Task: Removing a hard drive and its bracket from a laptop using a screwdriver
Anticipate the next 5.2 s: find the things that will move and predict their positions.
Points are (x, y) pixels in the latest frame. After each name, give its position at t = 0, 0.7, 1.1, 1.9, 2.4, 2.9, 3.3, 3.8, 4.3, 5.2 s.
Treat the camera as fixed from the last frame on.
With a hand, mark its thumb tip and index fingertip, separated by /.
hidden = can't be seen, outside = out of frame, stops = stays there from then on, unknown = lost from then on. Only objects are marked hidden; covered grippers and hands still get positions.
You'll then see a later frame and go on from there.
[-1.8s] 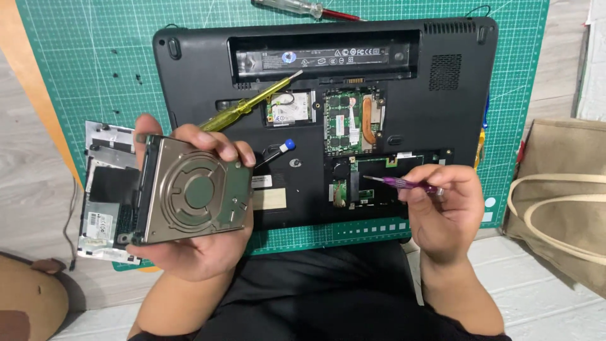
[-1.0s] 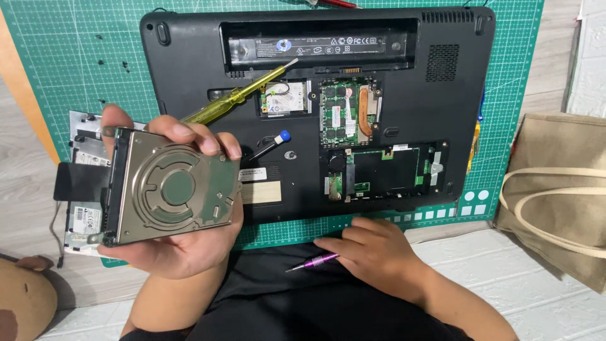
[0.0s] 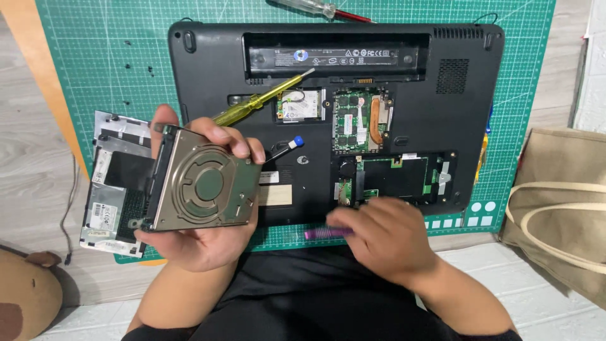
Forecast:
silver hard drive in metal bracket: (205, 183) (200, 183) (343, 229) (363, 224) (364, 222) (369, 223) (368, 225) (365, 226) (363, 258) (329, 275)
purple precision screwdriver: (329, 233) (363, 184) (555, 275) (453, 233) (454, 232) (459, 237) (457, 239) (447, 244) (436, 264) (407, 256)
left hand: (147, 217)/(191, 114) (145, 217)/(199, 115) (302, 206)/(382, 180) (344, 213)/(390, 184) (347, 218)/(392, 188) (353, 224)/(399, 214) (352, 231)/(397, 211) (353, 231)/(393, 223) (370, 308)/(373, 207) (342, 319)/(340, 216)
right hand: (348, 217)/(333, 225) (357, 189)/(356, 174) (564, 309)/(573, 297) (441, 230)/(490, 236) (446, 225)/(497, 233) (451, 235)/(509, 247) (450, 240)/(504, 249) (434, 237)/(490, 255) (437, 272)/(434, 249) (398, 276)/(404, 236)

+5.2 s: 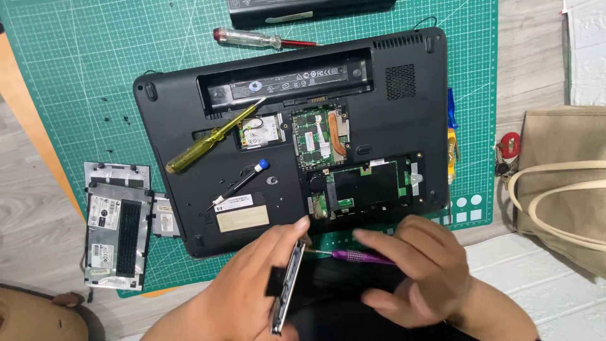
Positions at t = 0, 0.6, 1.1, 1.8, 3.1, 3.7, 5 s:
silver hard drive in metal bracket: (290, 284) (279, 285) (276, 279) (270, 258) (274, 263) (268, 253) (286, 270)
purple precision screwdriver: (369, 258) (349, 263) (347, 252) (338, 236) (341, 239) (334, 230) (335, 216)
left hand: (302, 326)/(301, 225) (293, 325)/(295, 225) (276, 329)/(289, 219) (266, 300)/(282, 204) (277, 316)/(281, 205) (273, 292)/(273, 197) (295, 270)/(292, 233)
right hand: (362, 278)/(365, 238) (352, 269)/(355, 255) (336, 257)/(345, 240) (331, 241)/(332, 226) (330, 252)/(329, 226) (323, 237)/(321, 219) (327, 219)/(333, 212)

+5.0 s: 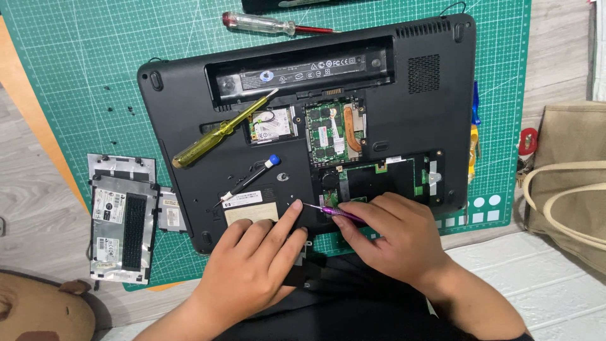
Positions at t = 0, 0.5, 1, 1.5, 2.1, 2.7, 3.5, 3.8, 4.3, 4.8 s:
silver hard drive in metal bracket: (294, 268) (276, 279) (247, 259) (235, 249) (235, 250) (259, 297) (232, 309) (236, 309) (255, 301) (245, 309)
purple precision screwdriver: (345, 214) (350, 216) (327, 256) (314, 241) (311, 243) (314, 279) (310, 262) (303, 268) (317, 283) (312, 277)
left hand: (303, 269)/(300, 231) (296, 293)/(287, 237) (211, 286)/(265, 218) (197, 285)/(252, 212) (203, 284)/(256, 215) (274, 325)/(270, 295) (224, 315)/(236, 279) (230, 305)/(240, 271) (258, 331)/(259, 300) (227, 319)/(234, 296)
right hand: (337, 216)/(343, 209) (343, 219)/(346, 210) (329, 262)/(330, 248) (312, 247)/(313, 234) (312, 248)/(312, 237) (315, 281)/(302, 288) (309, 262)/(303, 251) (324, 298)/(305, 259) (323, 288)/(310, 274) (319, 296)/(314, 273)

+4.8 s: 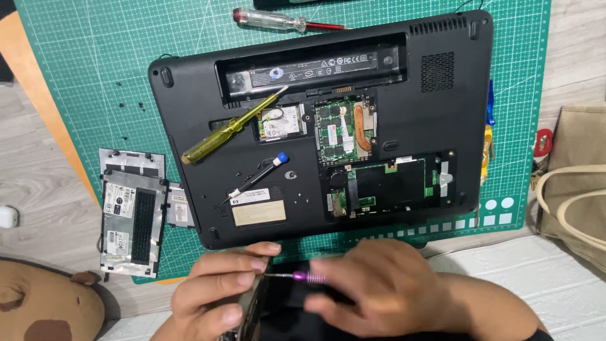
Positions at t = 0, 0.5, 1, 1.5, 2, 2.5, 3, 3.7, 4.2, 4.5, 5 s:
silver hard drive in metal bracket: (250, 308) (252, 305) (256, 302) (252, 301) (251, 299) (252, 298) (243, 302) (283, 276) (268, 281) (222, 270) (225, 259)
purple precision screwdriver: (317, 278) (317, 270) (323, 270) (321, 263) (310, 256) (324, 252) (327, 242) (340, 224) (348, 224) (340, 252) (309, 271)
left hand: (232, 318)/(239, 295) (238, 316)/(243, 288) (251, 319)/(251, 311) (243, 304)/(244, 292) (241, 285)/(249, 263) (243, 280)/(252, 259) (269, 335)/(251, 269) (293, 299)/(304, 234) (280, 305)/(284, 238) (162, 303)/(230, 225) (173, 315)/(212, 213)
right hand: (325, 296)/(320, 273) (317, 273)/(313, 258) (318, 273)/(322, 262) (308, 281)/(312, 250) (315, 251)/(315, 254) (309, 257)/(310, 244) (319, 248)/(320, 234) (328, 229)/(334, 217) (338, 228)/(343, 216) (332, 258)/(337, 241) (305, 276)/(306, 259)

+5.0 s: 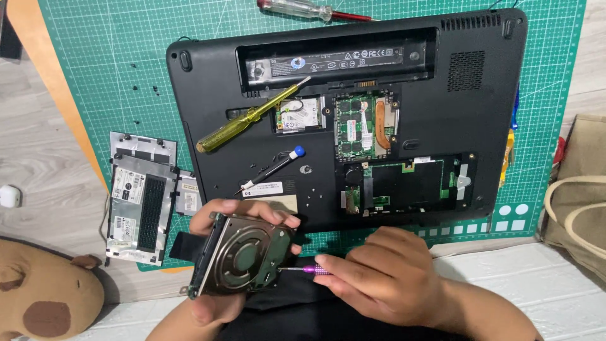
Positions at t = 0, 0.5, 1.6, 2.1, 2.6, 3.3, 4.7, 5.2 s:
silver hard drive in metal bracket: (244, 256) (247, 266) (230, 266) (229, 271) (240, 274) (236, 280) (252, 288) (260, 289)
purple precision screwdriver: (324, 271) (321, 267) (309, 266) (306, 264) (305, 283) (317, 270) (331, 273) (317, 265)
left hand: (192, 312)/(230, 207) (214, 335)/(237, 222) (189, 322)/(197, 219) (190, 334)/(192, 239) (205, 296)/(199, 244) (206, 272)/(216, 242) (239, 270)/(266, 239) (237, 309)/(251, 264)
right hand: (319, 276)/(322, 259) (314, 276)/(319, 259) (298, 281)/(297, 270) (303, 273)/(311, 257) (319, 271)/(307, 265) (327, 277)/(318, 260) (324, 275)/(315, 268) (320, 271)/(321, 260)

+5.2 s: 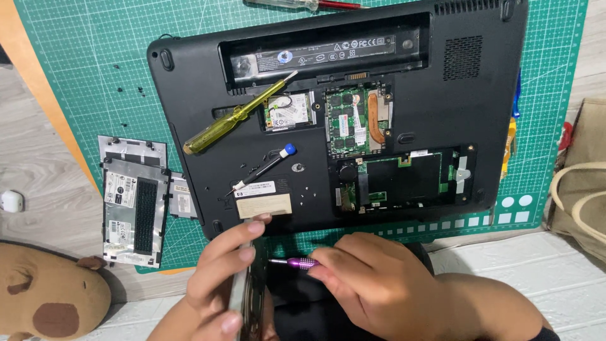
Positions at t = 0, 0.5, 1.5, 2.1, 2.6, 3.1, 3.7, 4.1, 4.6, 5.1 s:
silver hard drive in metal bracket: (251, 292) (235, 289) (238, 286) (237, 275) (232, 258) (221, 245) (243, 260) (256, 267) (337, 298) (305, 249)
purple precision screwdriver: (311, 264) (315, 263) (315, 255) (310, 250) (336, 212) (360, 232) (364, 248) (352, 256) (449, 258) (475, 215)
left hand: (228, 313)/(242, 266) (240, 308)/(212, 273) (216, 260)/(246, 232) (233, 292)/(227, 237) (236, 328)/(203, 229) (182, 292)/(207, 197) (222, 311)/(223, 223) (258, 331)/(229, 238) (221, 327)/(324, 224) (246, 227)/(332, 172)
right hand: (314, 271)/(315, 260) (311, 283)/(308, 269) (315, 260)/(319, 245) (322, 244)/(322, 248) (337, 216)/(341, 208) (354, 239)/(361, 220) (372, 253)/(357, 240) (317, 284)/(343, 271) (378, 272)/(422, 277) (461, 225)/(433, 222)

